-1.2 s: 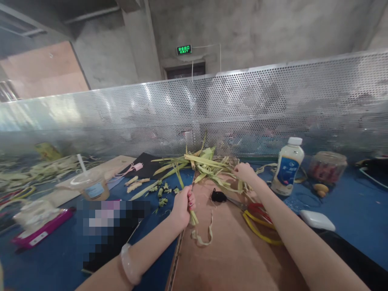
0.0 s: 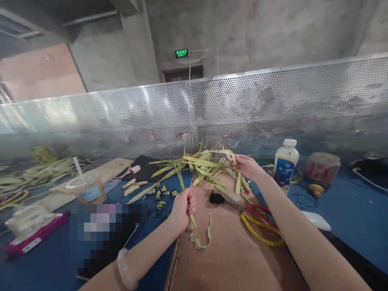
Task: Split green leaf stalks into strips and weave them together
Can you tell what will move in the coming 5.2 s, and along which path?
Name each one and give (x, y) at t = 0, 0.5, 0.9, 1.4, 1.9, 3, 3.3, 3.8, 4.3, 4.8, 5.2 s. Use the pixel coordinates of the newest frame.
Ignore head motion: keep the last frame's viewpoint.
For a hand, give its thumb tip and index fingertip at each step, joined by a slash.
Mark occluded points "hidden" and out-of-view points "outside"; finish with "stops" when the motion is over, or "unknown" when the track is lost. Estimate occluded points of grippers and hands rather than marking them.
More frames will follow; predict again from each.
bunch of thin green leaf strips: (185, 195) (185, 192) (185, 192) (189, 196) (190, 202) (189, 197) (192, 199) (192, 197) (192, 199) (182, 197) (186, 197)
pale curled leaf piece: (228, 154) (216, 162) (199, 177) (202, 207) (205, 200) hidden hidden hidden hidden hidden hidden
left hand: (194, 188)/(189, 198) (191, 183)/(194, 192) (189, 181)/(199, 184) (198, 189)/(209, 185) (206, 197)/(212, 194) (198, 190)/(205, 188) (202, 193)/(211, 194) (203, 194)/(213, 196) (203, 194)/(210, 196) (191, 189)/(196, 189) (197, 193)/(202, 194)
right hand: (235, 157)/(235, 158) (223, 161)/(221, 157) (209, 185)/(201, 174) (209, 221)/(202, 196) (221, 207)/(218, 210) (245, 182)/(243, 184) (232, 193)/(234, 191) (242, 177)/(245, 174) (237, 190)/(237, 191) (248, 179)/(248, 179) (244, 180)/(245, 181)

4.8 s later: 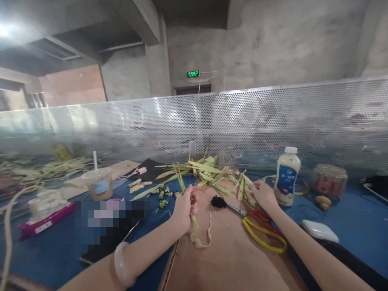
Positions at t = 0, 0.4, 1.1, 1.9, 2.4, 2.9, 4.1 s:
left hand: (194, 186)/(199, 188) (199, 191)/(204, 194) (203, 191)/(210, 197) (192, 190)/(196, 191) (191, 189)/(196, 191) (192, 188)/(196, 192) (195, 189)/(198, 192)
right hand: (250, 186)/(251, 186) (246, 186)/(248, 188) (248, 189)/(247, 186) (247, 190)/(246, 188) (240, 178)/(239, 173) (200, 170)/(198, 169) (218, 152)/(216, 153)

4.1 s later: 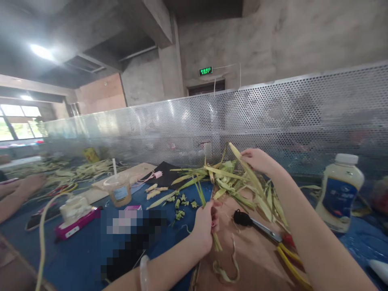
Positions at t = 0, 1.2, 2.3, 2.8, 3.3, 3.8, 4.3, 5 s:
right hand: (241, 159)/(238, 159) (223, 181)/(220, 179) (239, 200)/(237, 199) (243, 202)/(241, 204) (241, 194)/(239, 194) (256, 168)/(257, 170) (256, 161)/(257, 162) (233, 183)/(231, 183)

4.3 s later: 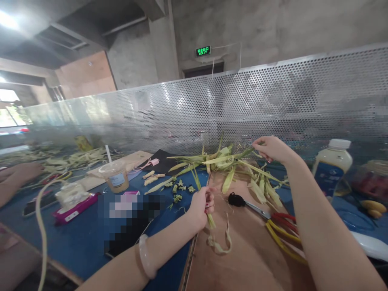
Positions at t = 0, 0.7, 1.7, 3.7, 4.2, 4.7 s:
bunch of thin green leaf strips: (201, 193) (200, 192) (201, 193) (209, 201) (205, 195) (201, 192)
leafy green stalk with pale base: hidden hidden hidden (211, 118) (170, 135) (170, 156)
left hand: (211, 189)/(214, 190) (209, 187)/(212, 189) (207, 189)/(213, 192) (208, 188)/(225, 187) (203, 190)/(222, 191) (196, 189)/(217, 194)
right hand: (252, 148)/(253, 149) (228, 168)/(227, 169) (201, 161)/(200, 158) (225, 128)/(223, 125) (192, 138)/(190, 139) (185, 157)/(186, 154)

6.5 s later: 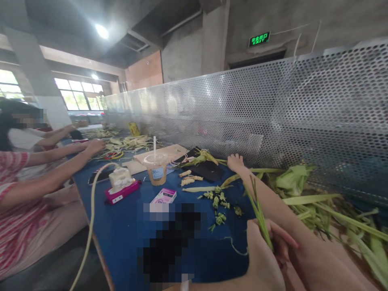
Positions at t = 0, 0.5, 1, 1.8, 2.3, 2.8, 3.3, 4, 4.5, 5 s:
bunch of thin green leaf strips: (261, 222) (262, 224) (265, 230) (276, 226) (279, 228) (295, 241) (350, 282) outside outside (318, 261)
long narrow yellow-green leaf: hidden (222, 156) (281, 136) (326, 231) outside outside outside outside hidden hidden
left hand: (258, 217)/(297, 248) (260, 224)/(290, 245) (260, 218)/(289, 242) (289, 213)/(306, 228) (318, 234)/(301, 239) (349, 268)/(317, 268) outside outside outside (384, 290)/outside
right hand: (227, 164)/(228, 160) (228, 159)/(229, 158) (288, 142)/(295, 138) outside/(376, 280) outside outside outside outside unknown

